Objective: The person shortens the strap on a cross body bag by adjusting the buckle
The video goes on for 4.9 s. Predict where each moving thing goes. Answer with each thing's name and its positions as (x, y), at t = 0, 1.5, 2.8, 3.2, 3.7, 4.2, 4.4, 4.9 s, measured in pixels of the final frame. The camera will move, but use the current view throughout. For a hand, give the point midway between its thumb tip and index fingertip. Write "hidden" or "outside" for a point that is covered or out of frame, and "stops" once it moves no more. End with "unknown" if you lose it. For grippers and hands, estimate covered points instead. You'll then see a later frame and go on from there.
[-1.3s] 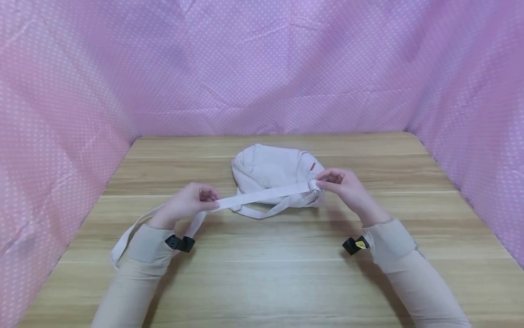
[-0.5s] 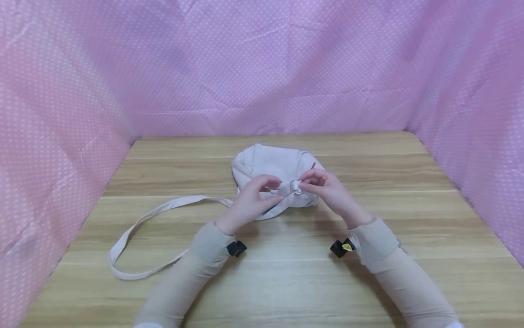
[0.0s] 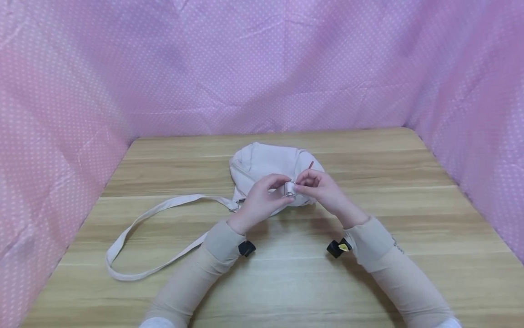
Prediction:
right hand: (294, 187) (295, 196) (291, 197) (292, 190) (298, 198) (299, 201) (297, 198) (296, 194)

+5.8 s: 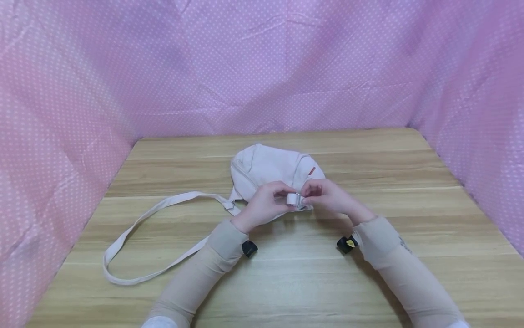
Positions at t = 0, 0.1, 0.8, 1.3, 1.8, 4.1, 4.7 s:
left hand: (296, 202) (296, 202) (288, 197) (268, 205) (251, 205) (237, 176) (257, 184)
right hand: (302, 202) (301, 201) (301, 196) (305, 193) (309, 189) unknown

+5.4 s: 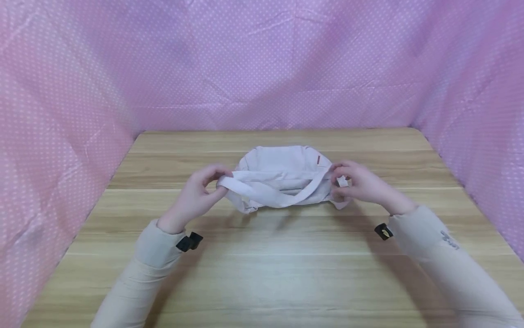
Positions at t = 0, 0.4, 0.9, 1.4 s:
left hand: (227, 182) (210, 171) (200, 179) (209, 174)
right hand: (331, 188) (335, 180) (355, 178) (353, 177)

